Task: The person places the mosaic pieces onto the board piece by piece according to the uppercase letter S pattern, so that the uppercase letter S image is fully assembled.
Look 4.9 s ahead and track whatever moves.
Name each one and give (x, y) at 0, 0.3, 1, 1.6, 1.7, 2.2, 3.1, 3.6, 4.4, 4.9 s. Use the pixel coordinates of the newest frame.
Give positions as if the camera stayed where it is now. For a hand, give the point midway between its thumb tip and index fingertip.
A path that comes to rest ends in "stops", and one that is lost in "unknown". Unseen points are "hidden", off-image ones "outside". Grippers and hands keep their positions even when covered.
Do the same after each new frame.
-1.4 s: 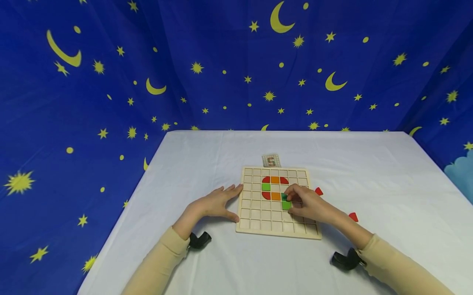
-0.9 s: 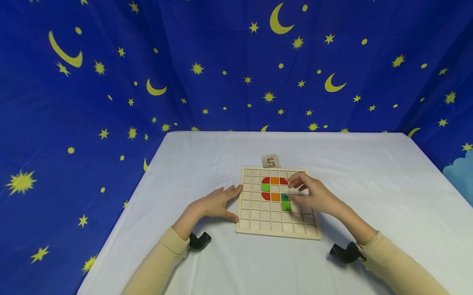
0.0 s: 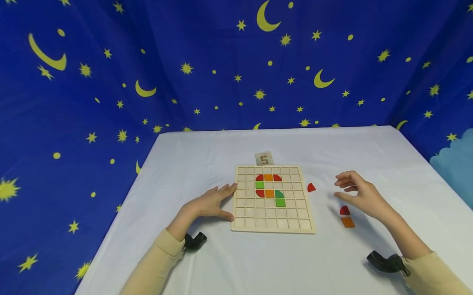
red quarter-circle tile: (344, 211) (344, 211) (344, 208) (344, 213) (345, 213) (345, 214) (345, 212) (347, 204) (315, 198) (292, 204)
right hand: (334, 187) (339, 198) (336, 203) (338, 200) (339, 199) (343, 203) (339, 212) (342, 203) (310, 199) (286, 204)

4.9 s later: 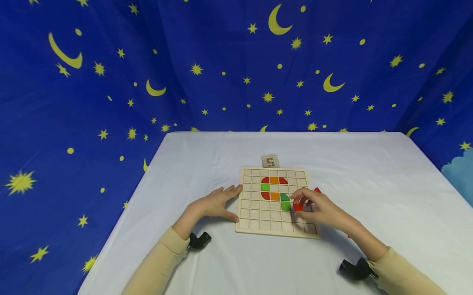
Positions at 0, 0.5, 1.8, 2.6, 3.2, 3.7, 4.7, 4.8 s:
red quarter-circle tile: (298, 207) (289, 212) (285, 214) stops
right hand: (292, 207) (282, 212) (279, 214) (289, 198) (316, 196) (350, 200) (363, 219) (360, 220)

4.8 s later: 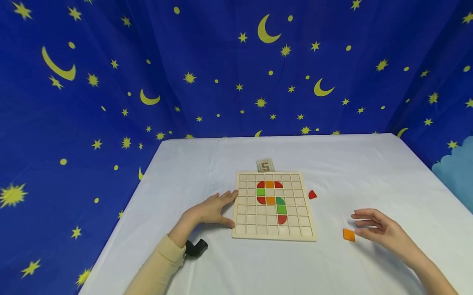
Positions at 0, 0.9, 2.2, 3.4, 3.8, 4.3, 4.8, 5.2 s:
orange square tile: (349, 235) (349, 234) (356, 201) (285, 191) (276, 200) (271, 215) stops
right hand: (354, 221) (348, 232) (357, 202) (286, 189) (277, 198) (269, 213) stops

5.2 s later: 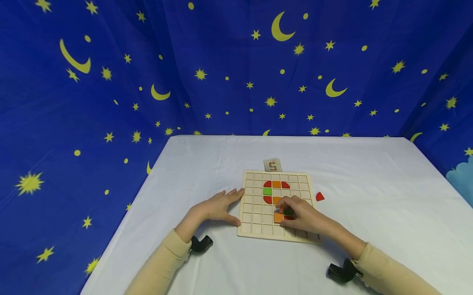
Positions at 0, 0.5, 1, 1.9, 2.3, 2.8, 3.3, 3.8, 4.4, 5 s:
red quarter-circle tile: (320, 197) (320, 197) (320, 197) (320, 197) (320, 197) (318, 197) (320, 195) (322, 196) (316, 186) (282, 196)
right hand: (276, 216) (275, 218) (276, 208) (316, 186) (318, 187) (317, 190) (317, 192) (322, 194) (317, 185) (282, 195)

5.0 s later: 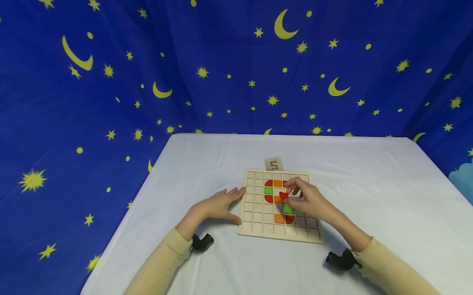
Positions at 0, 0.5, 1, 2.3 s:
red quarter-circle tile: (284, 196) (271, 202) (268, 214) (268, 216)
right hand: (283, 194) (270, 201) (266, 212) (265, 213)

